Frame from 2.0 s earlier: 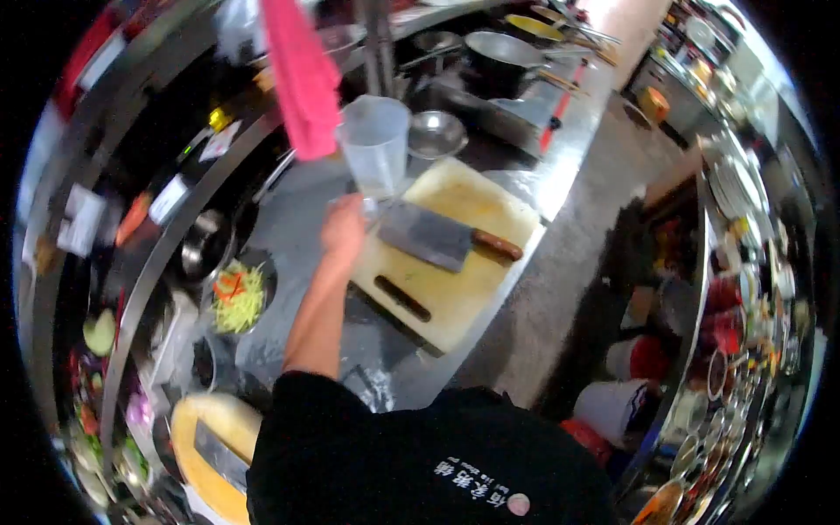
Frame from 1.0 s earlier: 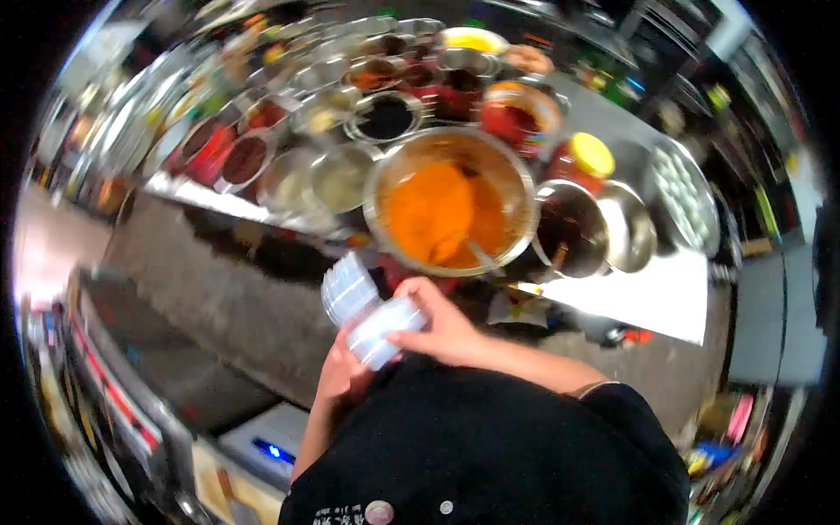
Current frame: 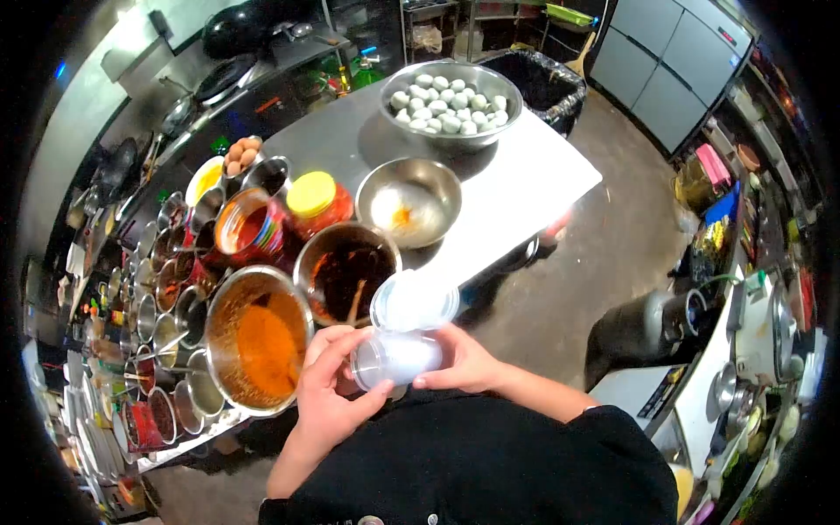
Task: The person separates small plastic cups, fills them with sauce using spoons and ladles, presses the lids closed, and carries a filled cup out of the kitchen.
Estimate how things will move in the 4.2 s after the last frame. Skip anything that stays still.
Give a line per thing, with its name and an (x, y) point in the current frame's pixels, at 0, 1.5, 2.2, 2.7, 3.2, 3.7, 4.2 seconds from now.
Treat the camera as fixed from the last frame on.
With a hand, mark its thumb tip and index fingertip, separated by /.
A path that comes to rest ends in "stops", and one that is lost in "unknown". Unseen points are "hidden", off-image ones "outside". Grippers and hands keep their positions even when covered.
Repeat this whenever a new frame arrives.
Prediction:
stack of clear plastic lidded cups: (409, 335) (488, 198) (315, 458) (240, 509) (365, 312) (524, 209) (516, 196)
small clear plastic cup with hinged lid: (374, 362) (469, 186) (279, 517) outside (285, 522) (278, 371) (303, 304)
left hand: (392, 385)/(367, 331) (482, 199)/(454, 176) (307, 519)/(265, 501) outside outside/(271, 510) (292, 377)/(261, 359) (320, 297)/(284, 297)
right hand: (417, 383)/(401, 322) (495, 245)/(481, 223) (353, 481)/(320, 447) (282, 523)/(250, 494) (364, 356)/(362, 309) (514, 215)/(534, 210) (504, 205)/(526, 202)

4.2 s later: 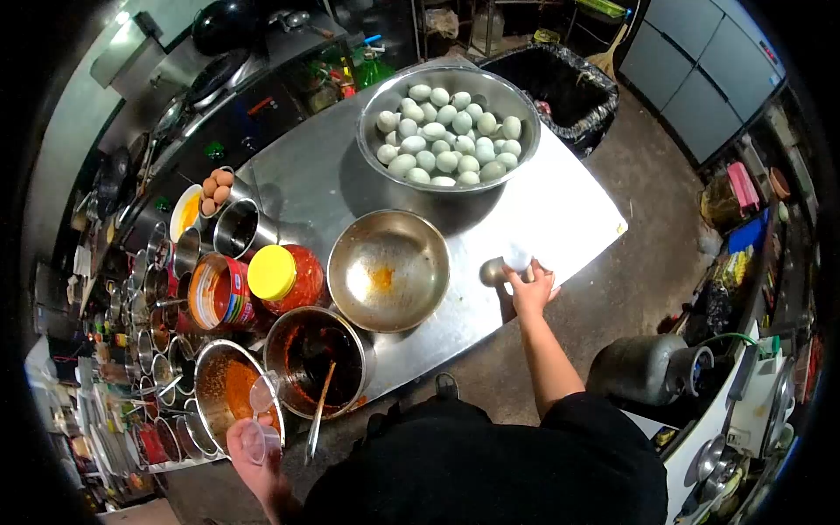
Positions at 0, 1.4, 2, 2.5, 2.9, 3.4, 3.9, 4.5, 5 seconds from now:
small clear plastic cup with hinged lid: (260, 438) (238, 501) (263, 474) (264, 482) (255, 491) (257, 488) (264, 485) stops
long sauce-stained metal ladle: (320, 408) (317, 402) (352, 364) (332, 376) (329, 399) (341, 405) (331, 377) (347, 381) (343, 379)
left hand: (271, 445)/(246, 420) (248, 504)/(229, 490) (279, 477)/(249, 459) (281, 486)/(253, 469) (271, 494)/(246, 479) (272, 492)/(248, 476) (282, 489)/(253, 473) (287, 486)/(256, 472) (289, 487)/(258, 472)
right hand: (504, 270)/(532, 260) (304, 439)/(294, 428) (334, 387)/(317, 374) (346, 411)/(319, 400) (341, 441)/(325, 431) (339, 432)/(326, 423) (344, 406)/(336, 396) (357, 377)/(355, 378) (350, 389)/(349, 387)

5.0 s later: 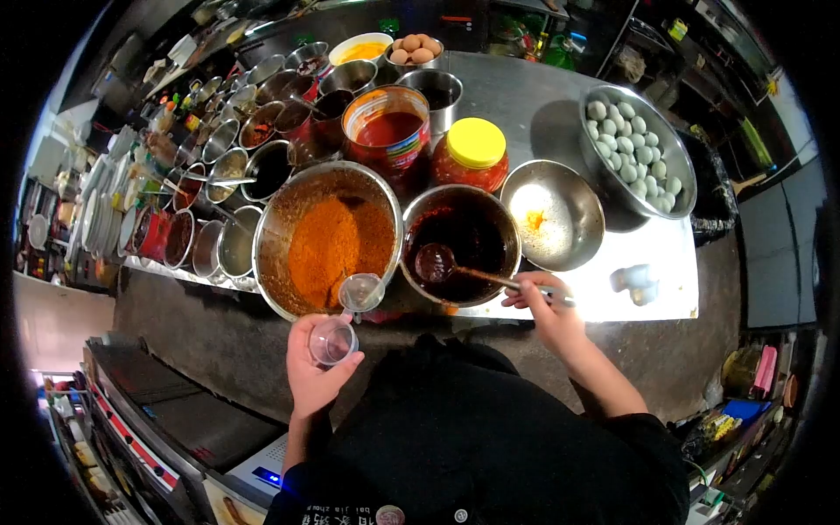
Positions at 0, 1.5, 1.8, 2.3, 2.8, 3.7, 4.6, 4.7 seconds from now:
small clear plastic cup with hinged lid: (333, 339) hidden (337, 343) (341, 348) (344, 345) (417, 291) (414, 279) (416, 275)
long sauce-stained metal ladle: (486, 276) (488, 289) (490, 287) (500, 283) (492, 288) (523, 246) (508, 294) (507, 294)
right hand: (524, 283)/(514, 282) (523, 307)/(516, 300) (537, 291)/(525, 291) (534, 275)/(529, 282) (516, 306)/(513, 302) (584, 272)/(577, 266) (557, 362)/(561, 349) (569, 359)/(564, 349)

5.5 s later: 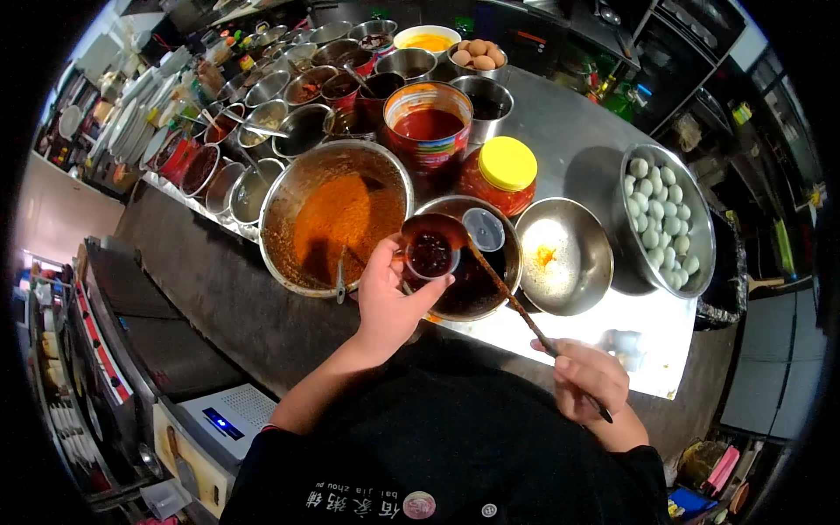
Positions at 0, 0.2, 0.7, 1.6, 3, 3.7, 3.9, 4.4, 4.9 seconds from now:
small clear plastic cup with hinged lid: (430, 256) (428, 256) (352, 260) (168, 256) (150, 266) (182, 251) stops
long sauce-stained metal ladle: (508, 295) (514, 275) (526, 262) (477, 294) stops
small steel serving spoon: (251, 161) (251, 161) (251, 161) (237, 157) (258, 171) (268, 176) (265, 193) (265, 192) (259, 203)
left hand: (447, 276)/(423, 239) (444, 273)/(418, 235) (366, 287)/(341, 243) (172, 268)/(165, 248) (155, 274)/(147, 259) (184, 264)/(179, 240) stops
right hand: (551, 369)/(557, 354) (588, 338)/(585, 321) (584, 298)/(576, 294) (219, 179)/(229, 180) (236, 156)/(246, 157) (248, 182)/(251, 177) (242, 196)/(245, 188) (244, 193)/(250, 188) (235, 200)/(243, 199)

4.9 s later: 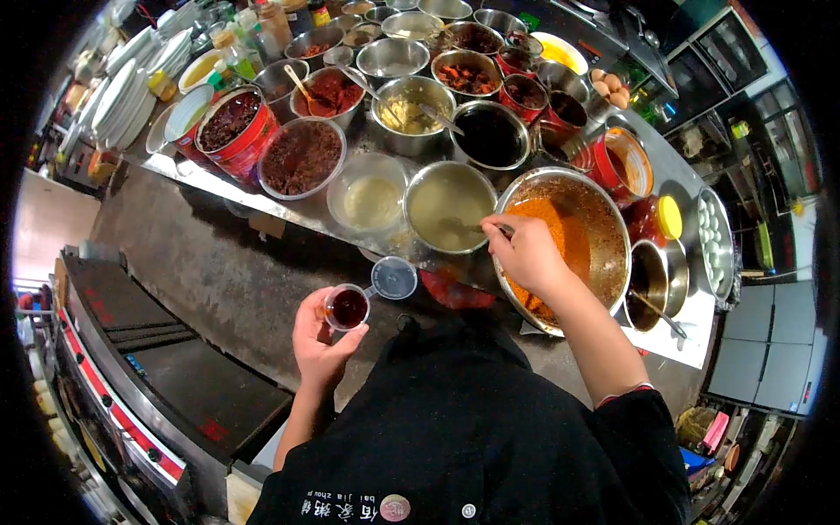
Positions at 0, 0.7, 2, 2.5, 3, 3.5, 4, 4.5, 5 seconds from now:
small clear plastic cup with hinged lid: (346, 307) (338, 313) (331, 316) (328, 318) (330, 318) (326, 306) (294, 210) (295, 195) (317, 200)
small steel serving spoon: (480, 228) (475, 218) (482, 210) (471, 215) (473, 209) (469, 200) (464, 202) (461, 205) (473, 209)
left hand: (363, 329)/(333, 290) (356, 334)/(324, 296) (350, 338)/(316, 300) (346, 341)/(313, 300) (349, 340)/(313, 300) (348, 324)/(305, 289) (303, 234)/(284, 189) (300, 218)/(292, 172) (323, 225)/(310, 176)
right hand: (487, 230)/(485, 226) (485, 213)/(483, 214) (483, 201)/(481, 204) (480, 202)/(477, 209) (475, 199)/(472, 204) (470, 182)/(471, 185) (476, 191)/(476, 195) (470, 203)/(471, 206) (484, 210)/(483, 210)

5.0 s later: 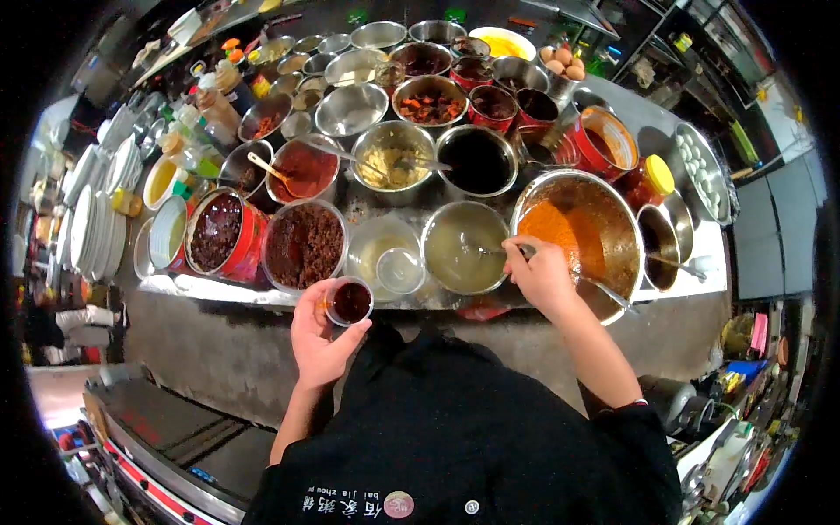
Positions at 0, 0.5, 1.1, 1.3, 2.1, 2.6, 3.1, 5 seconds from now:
small clear plastic cup with hinged lid: (349, 301) (321, 277) (312, 282) (319, 284) (327, 279) (299, 294) hidden hidden
small steel serving spoon: (492, 251) (493, 272) (499, 283) (496, 273) (512, 278) hidden hidden hidden
left hand: (365, 322)/(333, 279) (333, 300)/(311, 254) (321, 306)/(301, 259) (327, 308)/(308, 260) (339, 304)/(320, 258) (316, 314)/(288, 274) unknown
right hand: (503, 249)/(501, 247) (497, 271)/(497, 261) (521, 282)/(510, 280) (542, 287)/(529, 283) (536, 305)/(535, 290) (516, 272)/(517, 261) unknown

